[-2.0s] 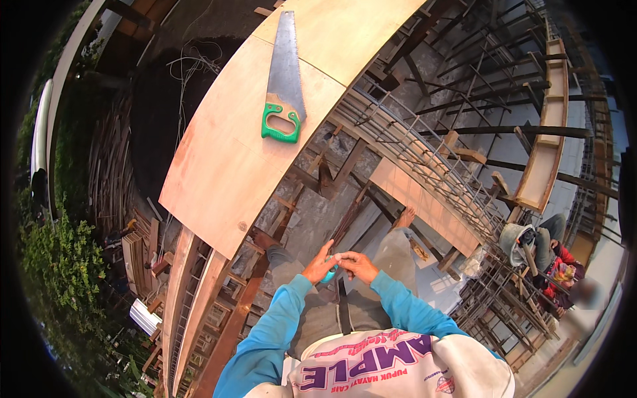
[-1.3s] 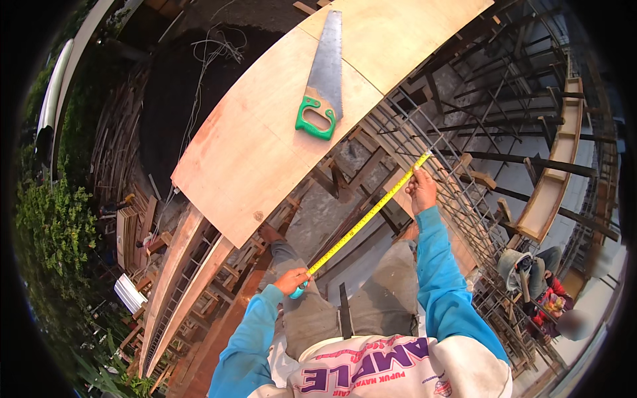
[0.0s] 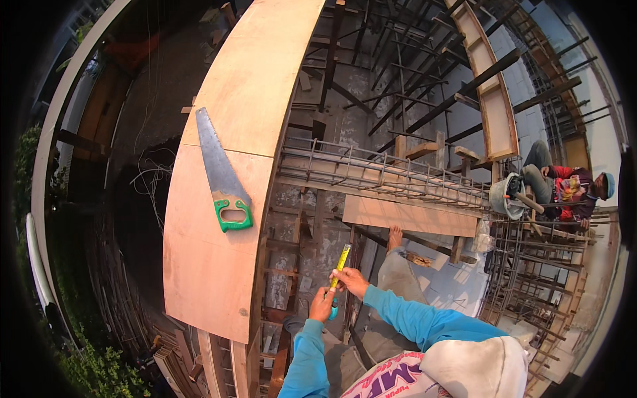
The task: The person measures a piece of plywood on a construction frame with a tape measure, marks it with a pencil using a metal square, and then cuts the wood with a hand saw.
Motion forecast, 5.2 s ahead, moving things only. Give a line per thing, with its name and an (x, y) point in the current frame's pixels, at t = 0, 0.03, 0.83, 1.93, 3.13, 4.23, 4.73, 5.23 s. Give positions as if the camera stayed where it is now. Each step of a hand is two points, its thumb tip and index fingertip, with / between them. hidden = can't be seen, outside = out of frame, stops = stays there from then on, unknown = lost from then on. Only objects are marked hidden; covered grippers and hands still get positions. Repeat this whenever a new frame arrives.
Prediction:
turquoise tape measure: (331, 309) (337, 306) (507, 215) hidden hidden hidden hidden hidden
hand saw with green handle: (224, 181) (224, 181) (224, 181) (222, 185) (207, 238) (199, 233) (201, 235) (199, 249)
left hand: (332, 288)/(332, 290) (337, 283)/(337, 284) (331, 236)/(318, 229) (221, 278)/(205, 282) (211, 275)/(194, 278) unknown
right hand: (331, 274)/(327, 271) (337, 275)/(335, 269) (503, 215)/(511, 210) (247, 232)/(233, 215) (228, 263)/(229, 254) (220, 251)/(205, 235) (223, 252)/(207, 236) (230, 266)/(211, 249)

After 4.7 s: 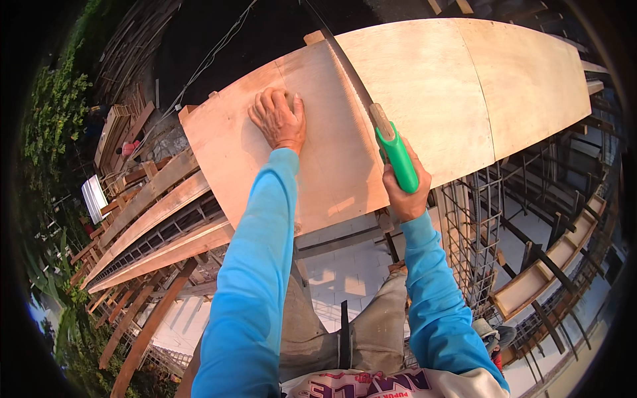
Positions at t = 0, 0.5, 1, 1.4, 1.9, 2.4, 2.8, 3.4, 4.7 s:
hand saw with green handle: (372, 104) (363, 115) (365, 100) (365, 111) (373, 98) (386, 108) (375, 110) (359, 51) (397, 171)
left hand: (306, 97)/(290, 83) (323, 38)/(314, 45) (320, 39)/(313, 45) (319, 38)/(314, 45) (320, 41)/(310, 44) (320, 38)/(310, 41) (316, 39)/(311, 43) (330, 136)/(309, 111) (330, 148)/(307, 120)
right hand: (391, 168)/(404, 133) (375, 188)/(389, 151) (380, 178)/(393, 137) (383, 186)/(395, 147) (378, 177)/(392, 133) (381, 183)/(401, 139) (382, 181)/(398, 139) (374, 113)/(387, 77) (410, 237)/(426, 197)

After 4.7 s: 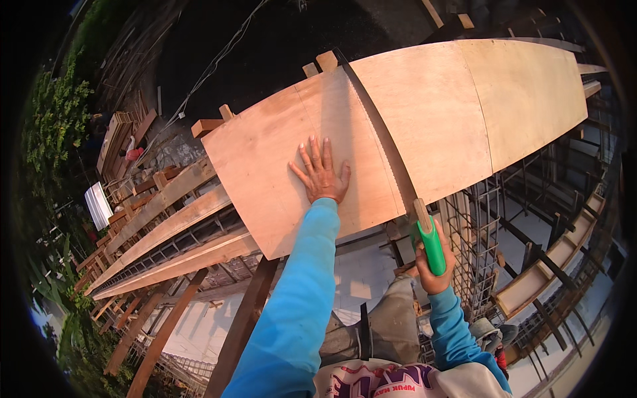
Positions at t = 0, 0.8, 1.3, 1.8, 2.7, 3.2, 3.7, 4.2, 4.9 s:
hand saw with green handle: (408, 189) (359, 61) (369, 93) (386, 151) (382, 136) (353, 67) (405, 176) (354, 72) (389, 150)
right hand: (419, 245)/(433, 211) (379, 132)/(389, 96) (390, 159)/(400, 121) (404, 211)/(416, 176) (400, 195)/(410, 158) (371, 127)/(380, 92) (416, 249)/(430, 211) (377, 139)/(384, 101) (406, 206)/(415, 170)

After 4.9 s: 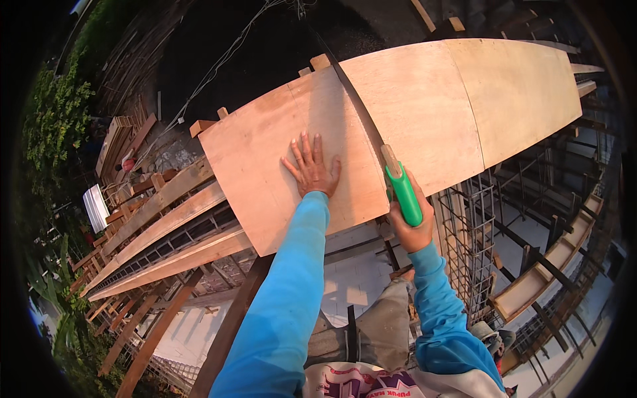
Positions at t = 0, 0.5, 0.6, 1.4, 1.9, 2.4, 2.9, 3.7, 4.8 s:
hand saw with green handle: (379, 142) (342, 71) (380, 143) (376, 134) (399, 180) (386, 161) (357, 94) (404, 195) (385, 167)
right hand: (397, 198)/(406, 162) (369, 126)/(374, 93) (396, 195)/(403, 159) (400, 195)/(406, 157) (416, 239)/(425, 205) (401, 213)/(410, 177) (374, 153)/(381, 119) (417, 262)/(431, 233) (394, 219)/(406, 185)

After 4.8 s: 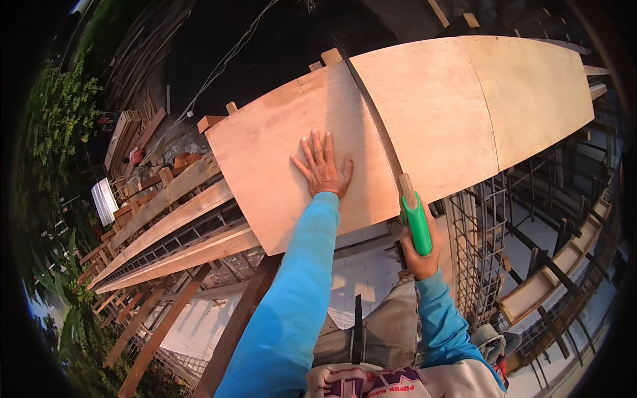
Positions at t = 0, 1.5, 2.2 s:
hand saw with green handle: (397, 167) (342, 40) (368, 98)
right hand: (406, 221)/(419, 186) (361, 81)/(365, 52) (395, 156)/(399, 118)

